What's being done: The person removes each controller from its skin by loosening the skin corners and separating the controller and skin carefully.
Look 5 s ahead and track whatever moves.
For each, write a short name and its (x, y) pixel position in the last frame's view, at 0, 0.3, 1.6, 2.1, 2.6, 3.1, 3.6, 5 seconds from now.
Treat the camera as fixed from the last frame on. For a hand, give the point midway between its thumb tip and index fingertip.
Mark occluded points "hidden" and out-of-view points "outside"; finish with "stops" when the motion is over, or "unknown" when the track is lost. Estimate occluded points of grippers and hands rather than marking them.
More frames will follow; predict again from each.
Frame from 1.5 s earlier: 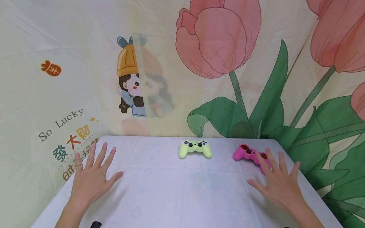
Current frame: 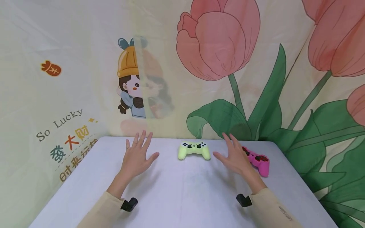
white game controller in light green skin: (194, 149) (194, 149) (194, 149) (194, 148) (194, 149) (194, 149) (194, 149) (191, 160)
left hand: (153, 144) (159, 142) (180, 144) (182, 145) (182, 147) (182, 147) (183, 147) (179, 158)
right hand: (218, 143) (215, 140) (206, 143) (205, 145) (204, 146) (204, 146) (205, 147) (204, 158)

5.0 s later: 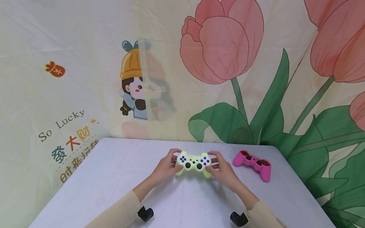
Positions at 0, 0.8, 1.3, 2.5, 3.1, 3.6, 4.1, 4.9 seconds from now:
white game controller in light green skin: (193, 163) (191, 173) (192, 177) (191, 182) (191, 184) (192, 187) (191, 188) (191, 190)
left hand: (181, 160) (179, 171) (180, 175) (183, 178) (183, 181) (182, 185) (182, 188) (182, 189)
right hand: (205, 161) (203, 171) (204, 176) (201, 178) (201, 182) (201, 185) (200, 187) (196, 189)

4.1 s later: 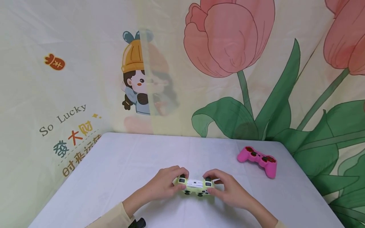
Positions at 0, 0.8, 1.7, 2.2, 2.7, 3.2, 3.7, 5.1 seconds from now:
right hand: (204, 184) (200, 186) (202, 187) (205, 182) (204, 184) (203, 184) (201, 180) (215, 178)

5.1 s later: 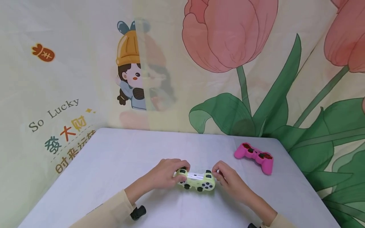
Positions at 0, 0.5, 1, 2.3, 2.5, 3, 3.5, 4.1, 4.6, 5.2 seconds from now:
left hand: (186, 178) (185, 177) (186, 176) (185, 177) (186, 176) (186, 175) (186, 173) (187, 170) stops

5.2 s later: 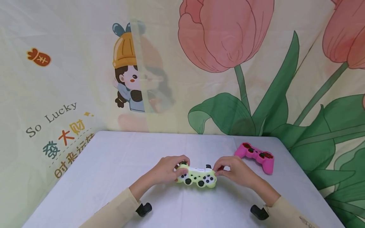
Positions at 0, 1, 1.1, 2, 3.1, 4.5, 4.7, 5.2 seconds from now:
white game controller in light green skin: (196, 176) (196, 176) (196, 176) (196, 177) (196, 178) (197, 181) (198, 182) (198, 184)
left hand: (187, 171) (187, 171) (187, 171) (187, 171) (186, 172) (190, 180) (191, 181) (189, 185)
right hand: (213, 175) (218, 184) (218, 185) (214, 180) (201, 173) (203, 181) (203, 183) (204, 186)

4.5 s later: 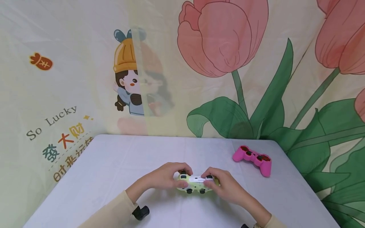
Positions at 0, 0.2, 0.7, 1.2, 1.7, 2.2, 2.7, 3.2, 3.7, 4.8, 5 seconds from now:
white game controller in light green skin: (196, 183) (197, 184) (196, 186) (196, 189) (198, 192) (198, 194) (199, 194) (198, 193) (197, 185) stops
left hand: (189, 182) (190, 183) (188, 187) (186, 186) (187, 186) (187, 189) (189, 189) (189, 187) (184, 174) (177, 176) (177, 175)
right hand: (201, 183) (201, 185) (202, 187) (204, 192) (205, 196) (206, 198) (206, 198) (206, 196) (205, 190) (202, 183) (202, 183)

